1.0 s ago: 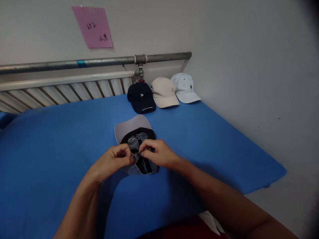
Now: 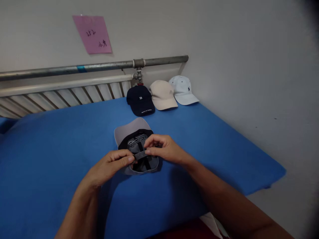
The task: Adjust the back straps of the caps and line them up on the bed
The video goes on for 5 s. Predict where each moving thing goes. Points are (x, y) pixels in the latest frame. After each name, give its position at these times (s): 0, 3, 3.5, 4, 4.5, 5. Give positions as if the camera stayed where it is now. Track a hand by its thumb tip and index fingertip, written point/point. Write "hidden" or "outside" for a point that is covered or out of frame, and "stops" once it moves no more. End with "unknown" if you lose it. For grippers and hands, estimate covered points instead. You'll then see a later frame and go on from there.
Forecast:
gray cap with Always lettering: (137, 145) (133, 167) (131, 164) (135, 164) (134, 164) (138, 161)
right hand: (145, 152)/(145, 148) (151, 133)/(146, 136) (149, 134)/(143, 139) (150, 132)/(145, 136) (150, 134)/(148, 136) (152, 131)/(150, 132)

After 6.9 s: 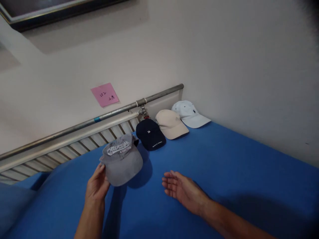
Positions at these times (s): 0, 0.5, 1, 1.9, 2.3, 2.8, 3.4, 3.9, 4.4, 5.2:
gray cap with Always lettering: (121, 159) (128, 146) stops
white cap with CK logo: hidden hidden hidden hidden outside (133, 225) (147, 207) (141, 209) outside outside
left hand: (105, 167)/(103, 160) (120, 150)/(118, 148) (120, 157)/(118, 154) outside outside (89, 209)/(88, 202) (111, 184)/(110, 180) outside outside (147, 222)/(148, 207)
right hand: (170, 169)/(166, 174) (169, 171)/(165, 175) (167, 172)/(164, 177) (160, 186)/(158, 184) (160, 189)/(159, 184) (174, 161)/(165, 167) (167, 186)/(160, 168) (163, 204)/(153, 204) (162, 219)/(153, 214) (164, 224)/(162, 220)

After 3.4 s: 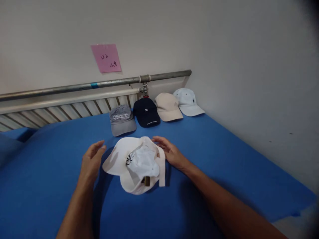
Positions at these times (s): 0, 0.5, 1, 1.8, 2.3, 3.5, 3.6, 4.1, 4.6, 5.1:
white cap with CK logo: (136, 165) (132, 163) (128, 184) (133, 183) (132, 177) (124, 180) (125, 178) (127, 178) stops
left hand: (106, 144)/(104, 141) (134, 189)/(135, 192) (129, 187)/(132, 187) (136, 172)/(137, 164) (138, 166)/(138, 163) (126, 172)/(127, 167) (128, 172)/(128, 168) (130, 170)/(130, 166) (130, 172)/(131, 167) (134, 172)/(136, 167)
right hand: (156, 153)/(153, 139) (151, 163)/(143, 160) (147, 173)/(141, 169) (150, 174)/(148, 172) (167, 194)/(156, 202) (137, 171)/(138, 170) (138, 168)/(142, 167) (139, 168)/(142, 166) (139, 171)/(142, 168) (138, 172)/(141, 168)

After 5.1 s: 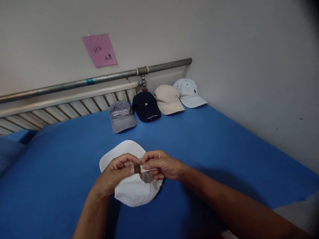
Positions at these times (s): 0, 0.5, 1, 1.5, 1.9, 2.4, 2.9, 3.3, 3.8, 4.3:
white cap with CK logo: (132, 175) (133, 175) (132, 175) (133, 177) (133, 178) (132, 180) (132, 180) (133, 181) (131, 181) (136, 179)
left hand: (137, 168)/(139, 163) (138, 170)/(138, 163) (138, 173)/(137, 166) (137, 170)/(137, 164) (125, 159)/(131, 173) (139, 178)/(135, 181) (140, 178)/(135, 182) (143, 183)/(136, 186) (142, 180)/(135, 183) (135, 175)/(134, 175)
right hand: (142, 168)/(144, 164) (144, 167)/(144, 161) (147, 171)/(144, 161) (146, 169)/(144, 163) (140, 175)/(146, 176) (152, 176)/(144, 170) (144, 178)/(146, 173) (142, 186)/(149, 184) (141, 182)/(149, 184) (152, 150)/(150, 154)

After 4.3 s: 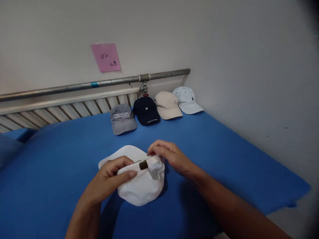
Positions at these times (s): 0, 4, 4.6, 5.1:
white cap with CK logo: (136, 177) (123, 190) (132, 162) (130, 165)
right hand: (152, 150)/(150, 155) (150, 161)/(148, 161) (151, 148)/(153, 150) (148, 150)/(148, 154)

